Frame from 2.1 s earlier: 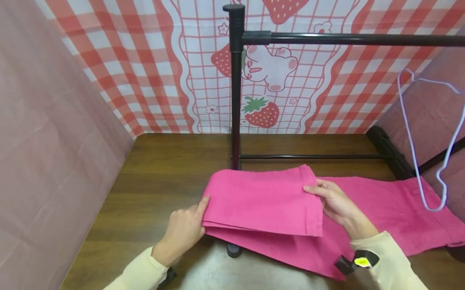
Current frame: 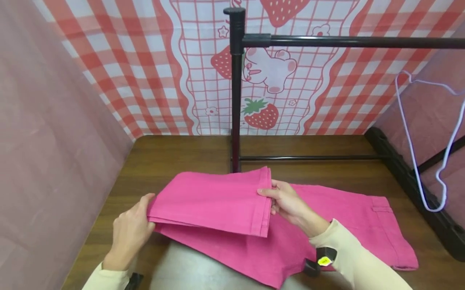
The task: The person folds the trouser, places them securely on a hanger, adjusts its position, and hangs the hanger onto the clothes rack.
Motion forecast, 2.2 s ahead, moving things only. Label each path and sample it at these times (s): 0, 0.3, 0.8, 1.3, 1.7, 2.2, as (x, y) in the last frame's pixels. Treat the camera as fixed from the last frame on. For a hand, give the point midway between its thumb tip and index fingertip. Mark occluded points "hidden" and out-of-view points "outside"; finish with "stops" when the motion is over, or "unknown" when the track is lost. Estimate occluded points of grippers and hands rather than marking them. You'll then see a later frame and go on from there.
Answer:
pink trousers: (265, 226) (268, 225) (270, 224) (277, 218) (281, 224) (286, 228)
left hand: (155, 205) (162, 206) (171, 209) (180, 206) (189, 214) (195, 226)
right hand: (260, 189) (276, 188) (304, 183) (325, 174) (314, 195) (306, 214)

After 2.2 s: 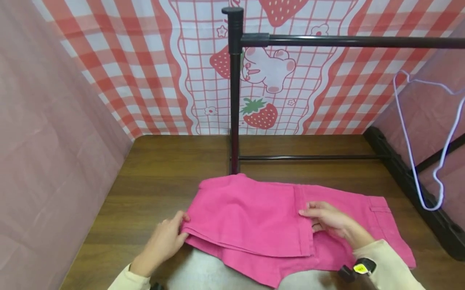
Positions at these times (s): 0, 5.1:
pink trousers: (285, 227) (305, 227)
left hand: (194, 225) (228, 208)

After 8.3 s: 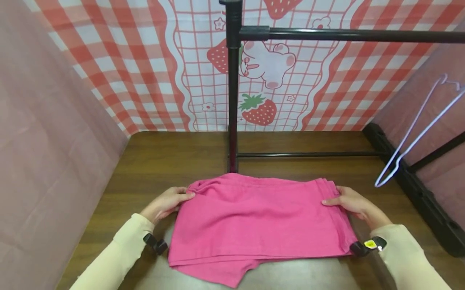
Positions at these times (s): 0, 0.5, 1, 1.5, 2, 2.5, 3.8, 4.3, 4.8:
left hand: (199, 194) (194, 196) (194, 189) (192, 171) (195, 180) (193, 175) (198, 181) (193, 198) (196, 197)
right hand: (326, 195) (328, 195) (326, 196) (327, 196) (327, 197) (328, 198) (324, 180) (339, 223) unknown

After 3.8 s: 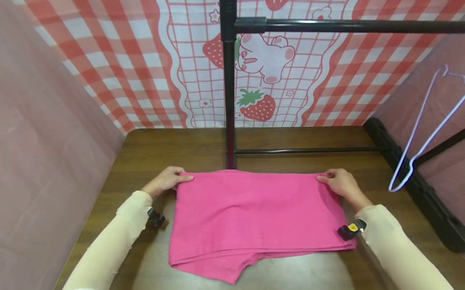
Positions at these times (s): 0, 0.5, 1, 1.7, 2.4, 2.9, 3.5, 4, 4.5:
left hand: (196, 179) (191, 197) (194, 196) (191, 207) (190, 201) (197, 188) (194, 198) (190, 222) (191, 217)
right hand: (324, 177) (339, 220) unknown

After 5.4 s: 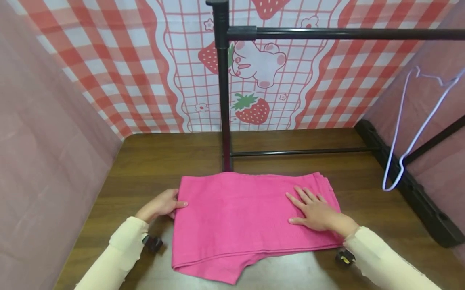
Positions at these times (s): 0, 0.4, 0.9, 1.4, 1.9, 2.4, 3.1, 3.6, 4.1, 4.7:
left hand: (193, 202) (193, 212) (191, 245) (188, 242) (190, 218) (194, 184) (185, 179) (191, 181) (190, 208) (189, 232)
right hand: (289, 206) (310, 203) (331, 214) (331, 215) (329, 201) (325, 184) (330, 174) (323, 179) (335, 209) (342, 224)

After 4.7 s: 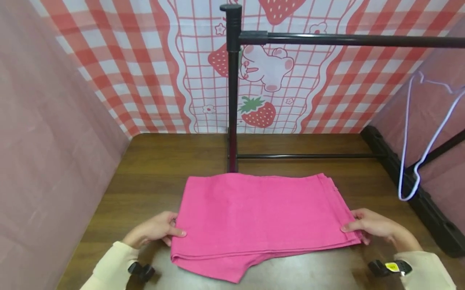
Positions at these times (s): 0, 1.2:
left hand: (193, 231) (197, 197)
right hand: (346, 228) (337, 207)

